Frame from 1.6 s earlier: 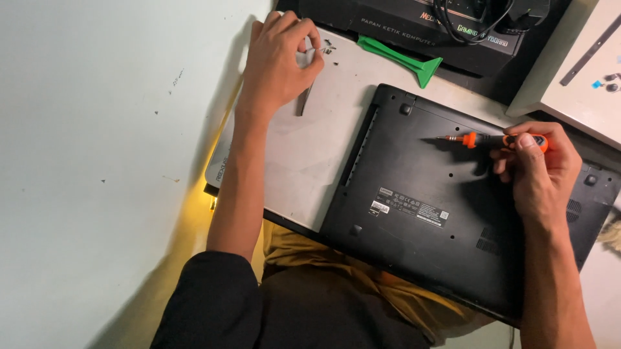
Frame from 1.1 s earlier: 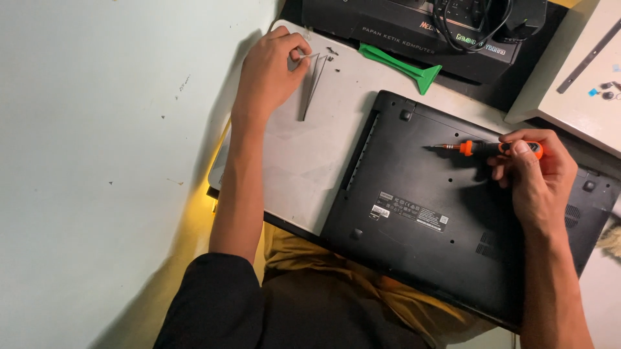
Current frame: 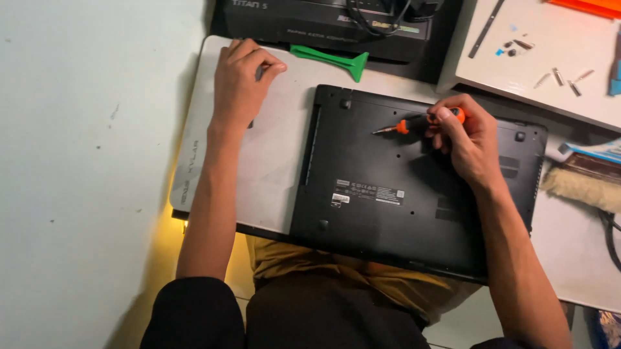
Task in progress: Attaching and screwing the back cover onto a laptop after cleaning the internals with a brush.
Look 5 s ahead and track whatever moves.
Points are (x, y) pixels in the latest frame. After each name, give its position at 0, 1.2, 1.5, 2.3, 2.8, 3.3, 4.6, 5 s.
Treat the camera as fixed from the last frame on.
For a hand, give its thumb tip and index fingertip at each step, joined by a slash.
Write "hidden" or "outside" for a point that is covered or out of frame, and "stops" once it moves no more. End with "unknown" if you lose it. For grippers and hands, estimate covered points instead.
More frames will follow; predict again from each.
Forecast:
orange and black screwdriver: (421, 122) (431, 110) (427, 113) (428, 119) (444, 115) (414, 92) (336, 77) (325, 84)
small black screw: hidden (377, 113) (377, 115) (379, 121) (374, 119) (357, 97) hidden hidden
left hand: (283, 64)/(276, 69) (376, 116)/(365, 115) (375, 116)/(365, 115) (381, 121)/(368, 118) (374, 124)/(366, 120) (317, 67)/(330, 71) (327, 73)/(322, 82) (319, 73)/(317, 81)
right hand: (440, 108)/(433, 115) (454, 105)/(446, 104) (443, 108)/(441, 106) (447, 118)/(450, 111) (461, 108)/(461, 102) (418, 91)/(427, 82) (326, 83)/(339, 67) (321, 89)/(340, 78)

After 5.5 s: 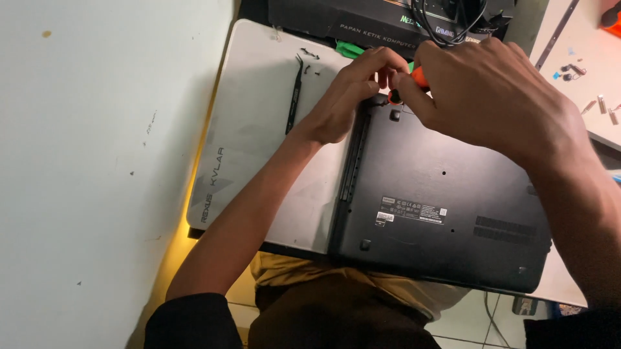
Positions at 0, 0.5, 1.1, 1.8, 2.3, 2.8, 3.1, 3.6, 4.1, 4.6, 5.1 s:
orange and black screwdriver: (409, 84) (406, 83) (414, 74) (407, 85) (414, 78) (413, 81) (441, 74) (527, 111) (566, 169) (515, 126) (497, 127)
small black screw: hidden hidden hidden hidden hidden hidden hidden (455, 110) (505, 150) (460, 124) (452, 125)
left hand: (380, 83)/(402, 87) (394, 135)/(388, 93) (388, 146)/(381, 90) (388, 148)/(381, 95) (389, 146)/(379, 96) (388, 147)/(379, 95) (392, 135)/(381, 95) (393, 100)/(374, 96) (435, 161)/(424, 105) (444, 164)/(434, 109) (449, 161)/(443, 112)
right hand: (400, 75)/(453, 94) (394, 73)/(436, 73) (398, 79)/(429, 66) (390, 73)/(438, 77) (392, 75)/(435, 74) (395, 85)/(424, 77) (430, 72)/(443, 69) (534, 105)/(540, 105) (577, 165)/(577, 164) (508, 125)/(513, 117) (489, 126)/(500, 120)

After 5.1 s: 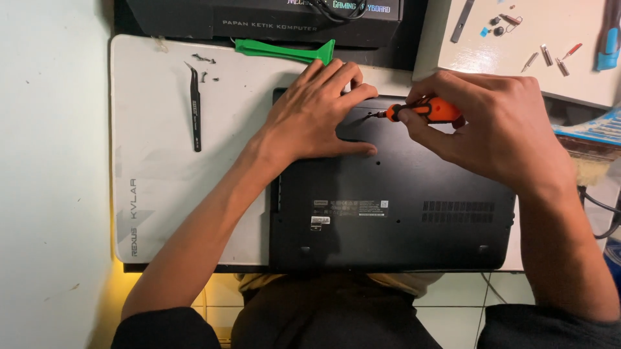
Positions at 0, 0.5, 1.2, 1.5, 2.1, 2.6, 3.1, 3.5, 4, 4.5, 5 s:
orange and black screwdriver: (417, 111) (400, 111) (398, 102) (396, 99) (405, 99) (399, 91) (403, 94) (408, 93) (399, 103) (402, 101) (397, 103)
left hand: (380, 153)/(367, 99) (372, 152)/(367, 100) (354, 127)/(371, 95) (408, 142)/(401, 99) (391, 118)/(398, 110) (386, 112)/(395, 114) (392, 122)/(386, 119) (388, 115)/(391, 111) (379, 120)/(384, 118) (384, 119)/(385, 115) (365, 106)/(387, 111)
right hand: (408, 111)/(419, 103) (395, 107)/(408, 103) (382, 86)/(433, 98) (397, 80)/(433, 85) (386, 111)/(412, 75) (373, 92)/(425, 79) (369, 92)/(436, 88) (391, 98)/(429, 75) (374, 85)/(435, 87) (384, 97)/(414, 81) (377, 106)/(402, 88)

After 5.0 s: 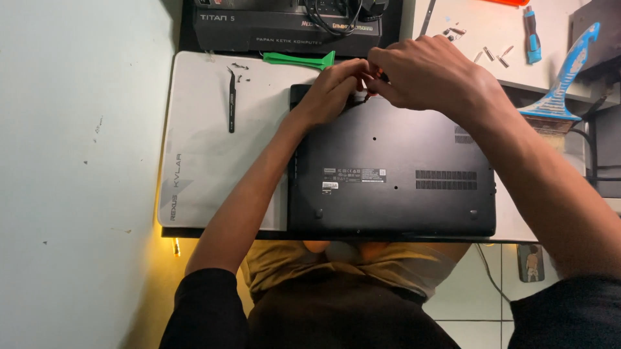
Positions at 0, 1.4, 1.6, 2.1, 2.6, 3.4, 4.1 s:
orange and black screwdriver: (379, 80) (290, 68) (284, 66) (413, 81) (482, 114) (506, 112) (475, 90)
small black screw: hidden (244, 76) (245, 76) (342, 89) (437, 102) (461, 105) (442, 99)
left hand: (356, 81)/(373, 85) (379, 126)/(386, 118) (369, 114)/(376, 114) (371, 97)/(376, 88) (429, 109)/(440, 94) (454, 111)/(458, 108) (436, 106)/(440, 99)
right hand: (365, 81)/(382, 70) (283, 72)/(287, 63) (279, 70)/(282, 61) (401, 85)/(412, 76) (473, 114)/(481, 104) (492, 116)/(502, 108) (467, 93)/(482, 89)

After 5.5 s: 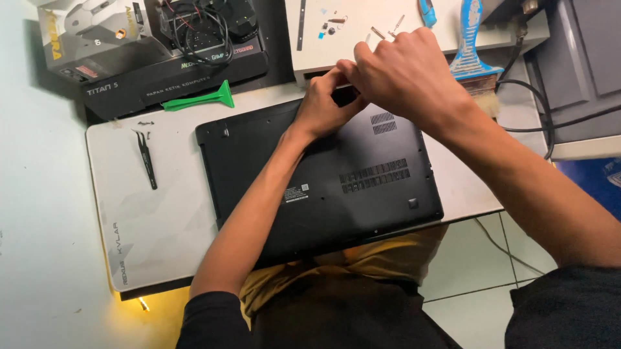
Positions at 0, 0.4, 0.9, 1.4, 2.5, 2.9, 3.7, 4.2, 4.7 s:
left hand: (367, 98)/(360, 79) (369, 94)/(370, 75) (362, 89)/(368, 82) (365, 92)/(357, 94) (365, 93)/(365, 82) (360, 94)/(371, 80) (325, 98)/(343, 89) stops
right hand: (346, 64)/(379, 72) (340, 72)/(395, 76) (347, 77)/(375, 59) (336, 64)/(397, 81) (348, 72)/(383, 60) (347, 75)/(395, 76) (349, 89)/(374, 67) (347, 88)/(375, 64) (340, 82)/(387, 67)

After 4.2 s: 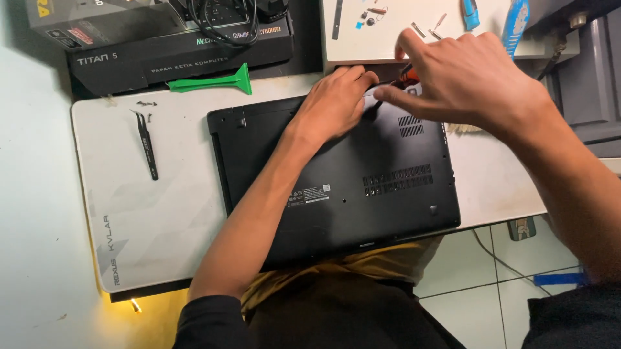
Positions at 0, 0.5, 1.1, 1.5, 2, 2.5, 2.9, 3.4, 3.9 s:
orange and black screwdriver: (407, 78) (402, 79) (404, 82) (407, 76) (403, 76) (402, 76) (393, 75) (395, 90) (404, 82)
left hand: (357, 95)/(373, 84) (353, 95)/(370, 87) (355, 96)/(372, 84) (358, 95)/(372, 85) (354, 94)/(372, 86) (356, 99)/(370, 89) (388, 96)/(387, 91) (362, 95)/(391, 92) (372, 92)/(383, 96)
right hand: (388, 86)/(418, 63) (380, 78)/(430, 67) (387, 76)/(431, 66) (389, 84)/(416, 62) (385, 73)/(432, 68) (389, 63)/(443, 74) (385, 87)/(416, 67) (395, 92)/(412, 80) (399, 96)/(401, 74)

